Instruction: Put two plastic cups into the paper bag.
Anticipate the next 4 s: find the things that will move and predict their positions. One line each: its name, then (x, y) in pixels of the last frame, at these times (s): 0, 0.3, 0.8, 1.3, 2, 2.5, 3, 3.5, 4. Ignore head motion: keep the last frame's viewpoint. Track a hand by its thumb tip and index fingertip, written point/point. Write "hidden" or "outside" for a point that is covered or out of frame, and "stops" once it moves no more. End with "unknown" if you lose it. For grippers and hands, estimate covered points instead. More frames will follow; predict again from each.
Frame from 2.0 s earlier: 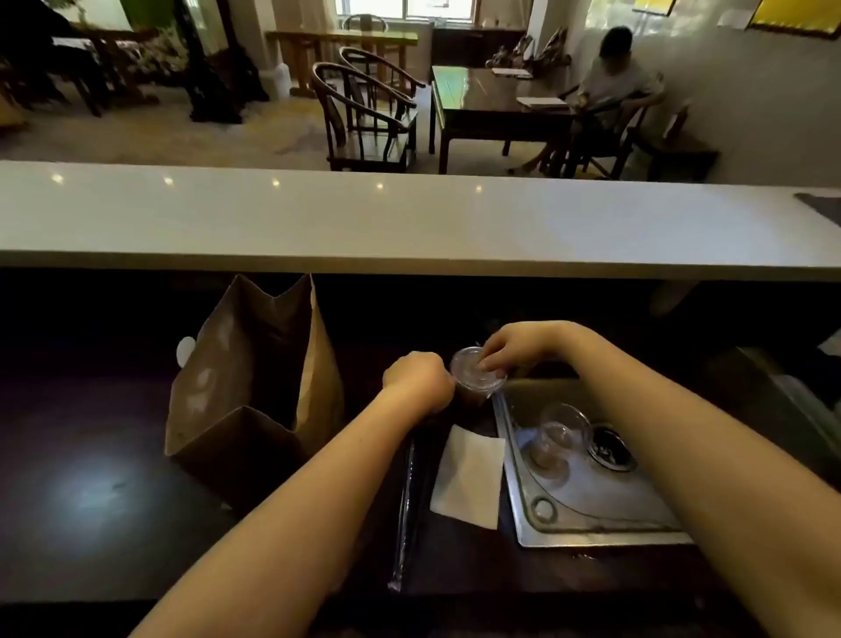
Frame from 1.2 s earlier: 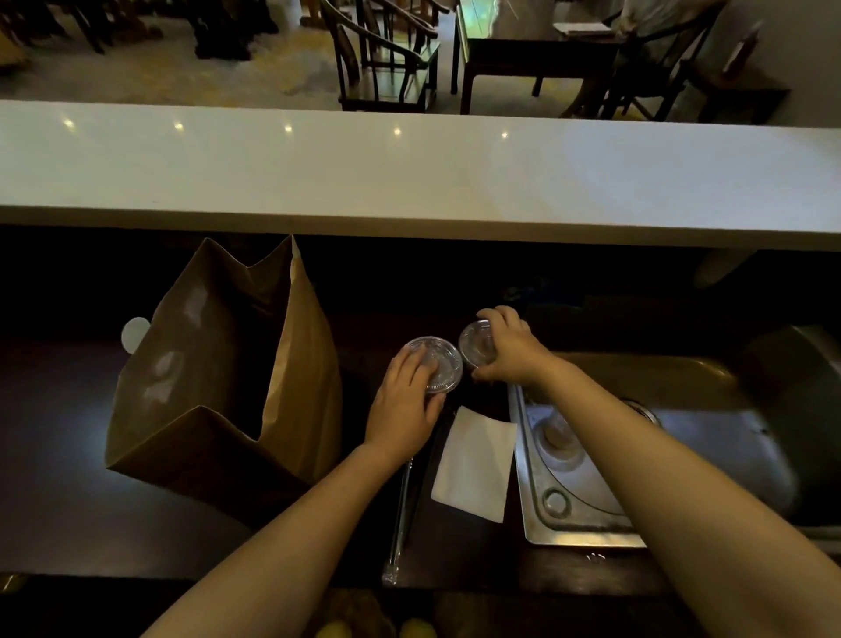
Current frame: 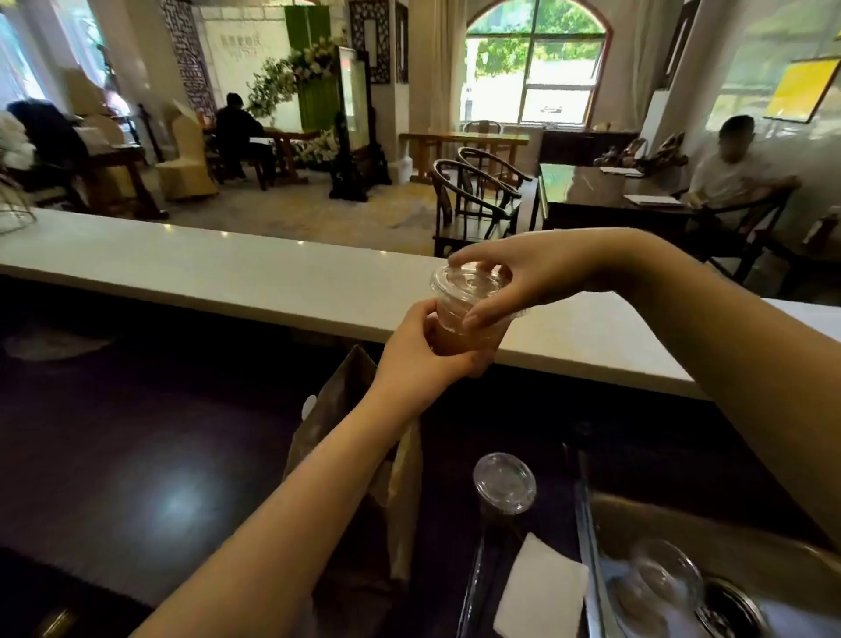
brown paper bag: (361, 480) (361, 480) (345, 478) (342, 466) (348, 461) (348, 459) (358, 460) (352, 467) (343, 473)
lidded plastic cup with reddish drink: (467, 310) (378, 345) (356, 402) (382, 448) (363, 483) (343, 485) (342, 484) (349, 480) (349, 480)
left hand: (489, 354)/(455, 300) (355, 384)/(356, 324) (322, 414)/(329, 385) (286, 430)/(277, 446) (277, 433)/(265, 447) (267, 436)/(254, 446) (277, 436)/(264, 447) (281, 451)/(273, 467) (290, 451)/(281, 466)
right hand: (459, 311)/(443, 260) (366, 348)/(361, 286) (345, 436)/(350, 351) (374, 484)/(376, 401) (355, 513)/(367, 436) (327, 525)/(350, 449) (329, 513)/(352, 436) (353, 450)/(350, 412) (453, 459)/(449, 427)

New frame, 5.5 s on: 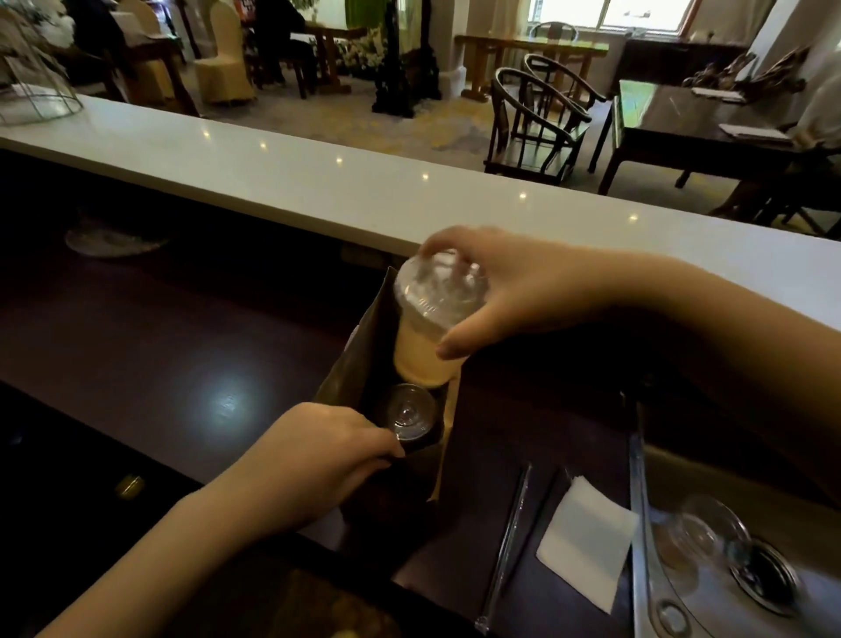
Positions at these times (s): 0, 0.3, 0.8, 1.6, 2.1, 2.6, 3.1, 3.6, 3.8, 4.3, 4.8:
brown paper bag: (388, 414) (405, 406) (421, 400) (431, 409) (427, 415) (423, 409) (418, 420) (415, 414) (414, 416) (403, 411) (396, 420)
lidded plastic cup with yellowish drink: (435, 320) (391, 391) (374, 425) (387, 434) (387, 445) (380, 454) stops
left hand: (387, 470)/(398, 477) (384, 497)/(398, 496) (351, 481)/(364, 498) (343, 352)/(315, 263) (319, 367)/(302, 396) (327, 349)/(312, 379) (324, 366)/(311, 391) (324, 365)/(307, 391) (326, 366)/(309, 391) (333, 361)/(317, 390) (346, 363)/(337, 378)
right hand: (434, 348)/(411, 245) (392, 429)/(382, 341) (366, 463)/(385, 377) (377, 473)/(395, 392) (358, 478)/(403, 409) (360, 482)/(399, 422) (351, 484)/(388, 418) (355, 484)/(386, 420) (356, 483)/(387, 424) (377, 423)/(399, 412) (514, 396)/(495, 387)

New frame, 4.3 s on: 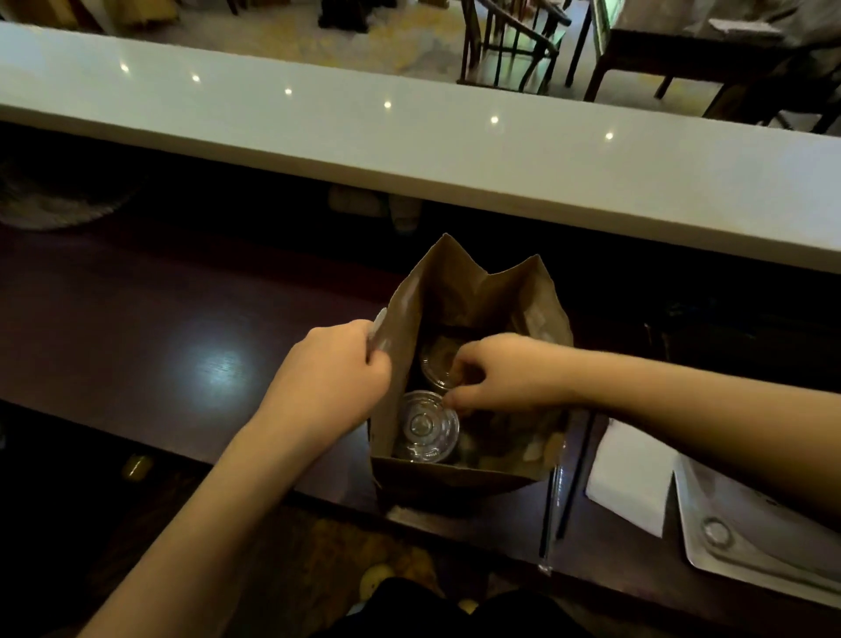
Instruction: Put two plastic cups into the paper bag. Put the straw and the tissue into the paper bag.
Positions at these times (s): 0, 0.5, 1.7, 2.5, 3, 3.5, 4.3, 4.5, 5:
brown paper bag: (467, 379) (461, 390) (459, 391) (459, 391) (459, 391) (459, 391) (459, 391) (459, 391) (450, 386)
wrapped black straws: (557, 489) (557, 489) (565, 438) (771, 317) (680, 167) (536, 215) (470, 352) (460, 329) (457, 328)
white tissue: (632, 475) (632, 475) (636, 468) (839, 305) (652, 193) (406, 215) (297, 312) (324, 340) (349, 370)
left hand: (384, 332)/(371, 369) (402, 334)/(388, 351) (561, 450)/(545, 438) (735, 262)/(761, 284) (678, 29)/(630, 145) (369, 201)/(392, 209) (268, 301)/(266, 204) (285, 322)/(321, 313) (395, 360)/(380, 376)
right hand: (438, 395)/(453, 378) (608, 353)/(583, 344) (640, 434)/(645, 434) (740, 172)/(696, 210) (561, 42)/(582, 103) (524, 108)/(515, 149) (446, 306)/(462, 324) (440, 296)/(443, 298) (443, 323)/(436, 315)

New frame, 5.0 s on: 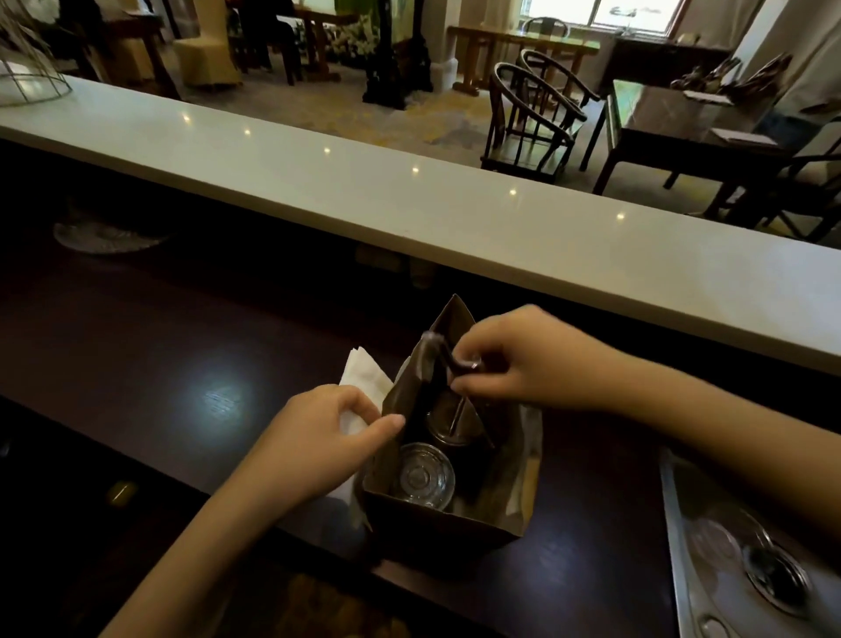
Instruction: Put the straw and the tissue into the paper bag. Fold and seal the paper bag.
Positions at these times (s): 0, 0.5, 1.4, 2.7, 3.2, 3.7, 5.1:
brown paper bag: (449, 441) (462, 436) (452, 440) (452, 442) (477, 437) (489, 427) (458, 439)
wrapped black straws: (460, 388) (481, 424) (466, 493) hidden hidden hidden hidden
white tissue: (360, 414) (353, 426) (390, 304) (447, 458) (445, 459) (445, 476) (454, 427)
left hand: (401, 410)/(386, 424) (375, 404)/(371, 424) (425, 275)/(402, 300) (389, 403)/(401, 343) (376, 421)/(393, 351) (393, 422)/(407, 354) (422, 509)/(426, 445)
right hand: (448, 381)/(443, 374) (474, 419)/(483, 415) (473, 371)/(465, 318) (437, 435)/(444, 421) (449, 436)/(447, 420) (438, 455)/(436, 417) (471, 486)/(466, 449)

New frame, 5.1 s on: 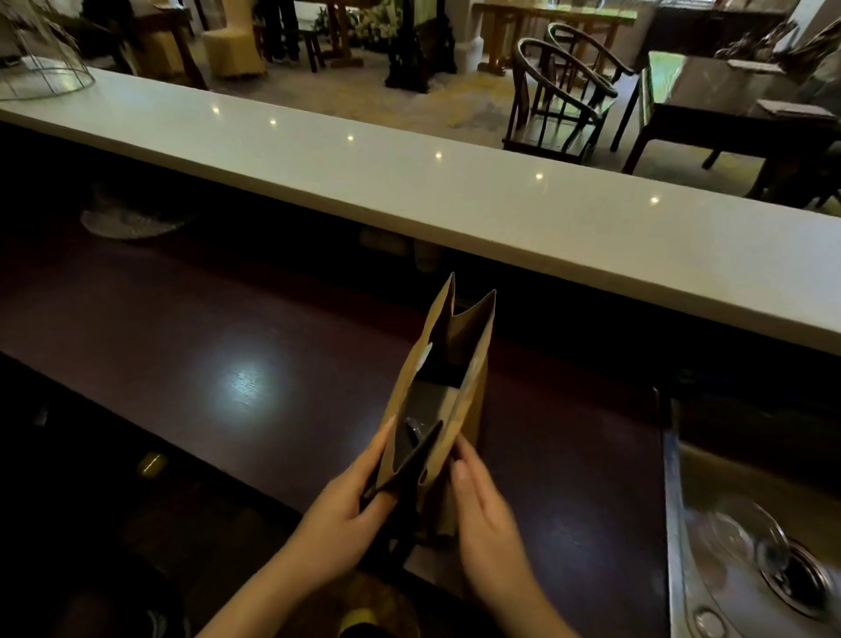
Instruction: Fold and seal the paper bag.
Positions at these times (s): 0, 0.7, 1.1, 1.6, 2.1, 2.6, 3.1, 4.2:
brown paper bag: (436, 414) (439, 417) (440, 412) (433, 421) (424, 428) (422, 433) (413, 436) (443, 416)
left hand: (397, 481)/(400, 419) (445, 468)/(400, 396) (414, 460)/(424, 396) (393, 446)/(408, 390) (358, 445)/(393, 392) (358, 445)/(392, 413) (412, 409)/(404, 368) (442, 388)/(424, 387)
right hand: (446, 461)/(443, 424) (482, 376)/(465, 358) (466, 341)/(460, 286) (453, 345)/(437, 335) (470, 329)/(452, 331) (464, 342)/(461, 322) (453, 335)/(452, 320) (421, 427)/(438, 394)

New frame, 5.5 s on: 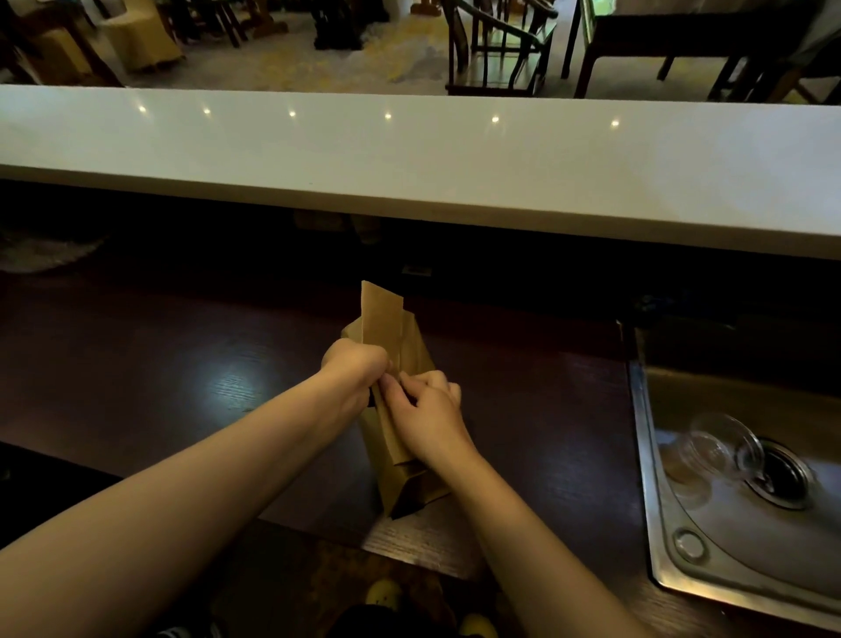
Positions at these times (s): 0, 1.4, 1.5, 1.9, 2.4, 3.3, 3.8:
brown paper bag: (394, 401) (387, 407) (398, 400) (400, 402) (413, 372) (509, 67) (514, 79)
left hand: (387, 368)/(385, 359) (357, 338)/(366, 336) (352, 344)/(357, 339) (347, 344)/(351, 338) (342, 309)/(350, 302) outside (450, 1)/(455, 2)
right hand: (383, 372)/(395, 367) (421, 380)/(404, 380) (426, 371)/(408, 374) (434, 373)/(427, 366) (481, 324)/(478, 316) outside outside/(592, 3)

